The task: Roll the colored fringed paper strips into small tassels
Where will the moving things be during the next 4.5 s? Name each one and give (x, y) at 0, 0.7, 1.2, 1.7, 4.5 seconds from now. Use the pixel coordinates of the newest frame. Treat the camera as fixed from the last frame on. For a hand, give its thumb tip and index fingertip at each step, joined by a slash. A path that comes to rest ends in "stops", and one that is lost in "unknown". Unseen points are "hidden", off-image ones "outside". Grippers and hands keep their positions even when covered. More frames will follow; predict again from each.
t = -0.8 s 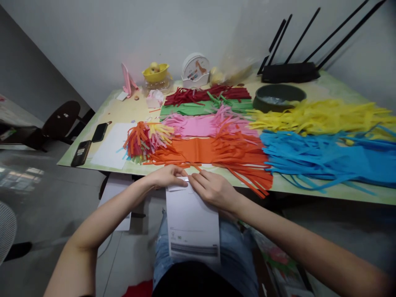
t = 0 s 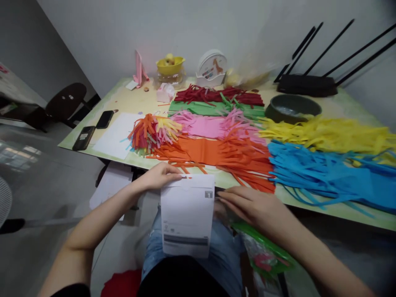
white printed packaging envelope: (187, 214) (195, 219) (192, 223) (191, 221) (184, 213)
left hand: (185, 176)/(185, 182) (181, 173)/(181, 180) (174, 168)/(177, 180) (193, 171)/(194, 174) unknown
right hand: (226, 201)/(218, 194) (225, 186)/(216, 191) (225, 184)/(218, 189) (201, 189)/(201, 180) (216, 186)/(213, 179)

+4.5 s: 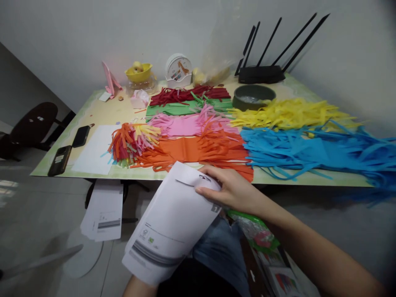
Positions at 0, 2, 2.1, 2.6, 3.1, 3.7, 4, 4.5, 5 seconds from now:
white printed packaging envelope: (172, 223) (194, 209) (186, 208) (164, 230) (124, 235) (68, 227) (66, 229) stops
glossy white sticker sheet: (96, 149) (96, 149) (96, 149) (96, 149) (96, 149) (93, 165) (97, 166) (95, 165) (94, 163)
right hand: (197, 188)/(194, 180) (202, 176)/(204, 179) (191, 182)/(195, 184) (169, 192)/(181, 199) (120, 196)/(126, 201) (111, 189)/(105, 190) (107, 176)/(103, 175) (111, 181)/(105, 180) (111, 183)/(103, 184)

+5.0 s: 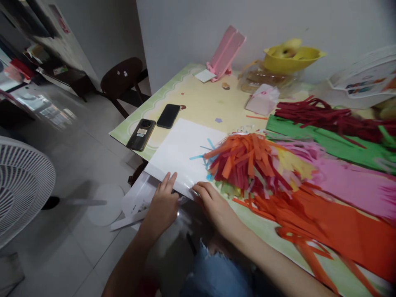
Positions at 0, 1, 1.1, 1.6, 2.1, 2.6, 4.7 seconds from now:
white printed packaging envelope: (130, 219) (131, 225) (130, 227) (141, 225) (230, 296) outside (190, 168)
glossy white sticker sheet: (185, 155) (185, 154) (185, 154) (181, 160) (199, 138) stops
left hand: (180, 198)/(179, 205) (179, 197)/(179, 201) (179, 198)/(179, 203) (177, 204)/(176, 209) (201, 253)/(198, 245) (205, 281)/(195, 255) (141, 127)/(130, 119)
right hand: (200, 197)/(189, 190) (200, 197)/(186, 190) (199, 197)/(186, 191) (217, 204)/(220, 186) (261, 296)/(271, 268) outside/(295, 253) (175, 179)/(176, 158)

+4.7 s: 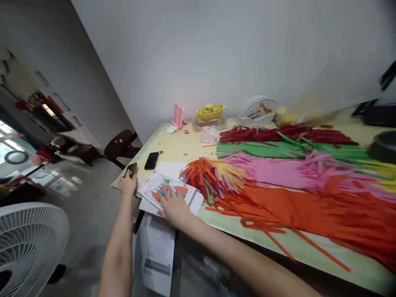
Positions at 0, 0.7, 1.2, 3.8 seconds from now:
white printed packaging envelope: (170, 193) (167, 192) (166, 191) (194, 205)
bundle of multicolored paper tassels: (213, 177) (213, 172) (231, 213) hidden
left hand: (136, 174)/(129, 170) (184, 212)/(177, 195) (179, 206)/(179, 197) (199, 219)/(194, 205)
right hand: (161, 203)/(159, 188) (213, 175)/(203, 168) (233, 221)/(215, 213) unknown

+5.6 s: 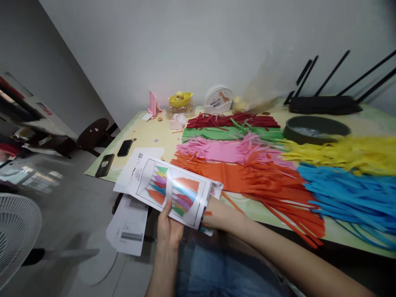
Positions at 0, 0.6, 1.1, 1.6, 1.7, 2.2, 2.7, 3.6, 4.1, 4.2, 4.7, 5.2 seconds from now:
white printed packaging envelope: (168, 190) (167, 192) (178, 190) (239, 268) (242, 271) (240, 255) (223, 228) (217, 217) (225, 238) (226, 238) (232, 249) (228, 247)
bundle of multicolored paper tassels: hidden (202, 205) hidden hidden hidden (258, 239) (224, 198) (217, 185) (224, 212) (228, 215) (228, 220) (227, 226)
left hand: (172, 198)/(170, 188) (166, 197)/(165, 187) (181, 200)/(188, 190) (213, 268)/(209, 230) (221, 277)/(219, 239) (219, 262)/(212, 247) (214, 246)/(206, 228) (210, 227)/(203, 216) (202, 216)/(195, 200) (207, 217)/(203, 207) (224, 234)/(212, 224) (216, 229)/(204, 218)

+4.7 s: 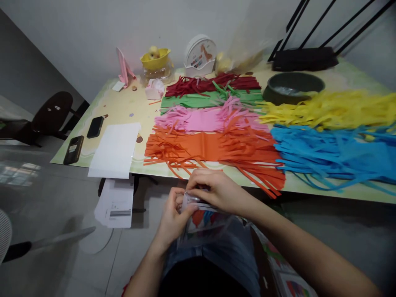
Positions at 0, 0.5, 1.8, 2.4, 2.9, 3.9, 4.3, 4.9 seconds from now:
white printed packaging envelope: (203, 219) (201, 216) (198, 216) (198, 222) (200, 223) (204, 227) (205, 226) (204, 230)
bundle of multicolored paper tassels: (201, 192) (201, 197) (196, 184) hidden hidden hidden hidden hidden
left hand: (197, 206)/(187, 197) (190, 202)/(180, 193) (174, 185)/(172, 182) (175, 188)/(180, 184) (186, 191)/(192, 185) (190, 191)/(197, 189) (187, 202)/(193, 192) (184, 204)/(192, 193)
right hand: (188, 191)/(189, 195) (206, 194)/(204, 199) (219, 186)/(219, 174) (219, 190)/(205, 187) (211, 191)/(201, 186) (217, 195)/(206, 194) (221, 199)/(209, 195) (200, 202)/(187, 201)

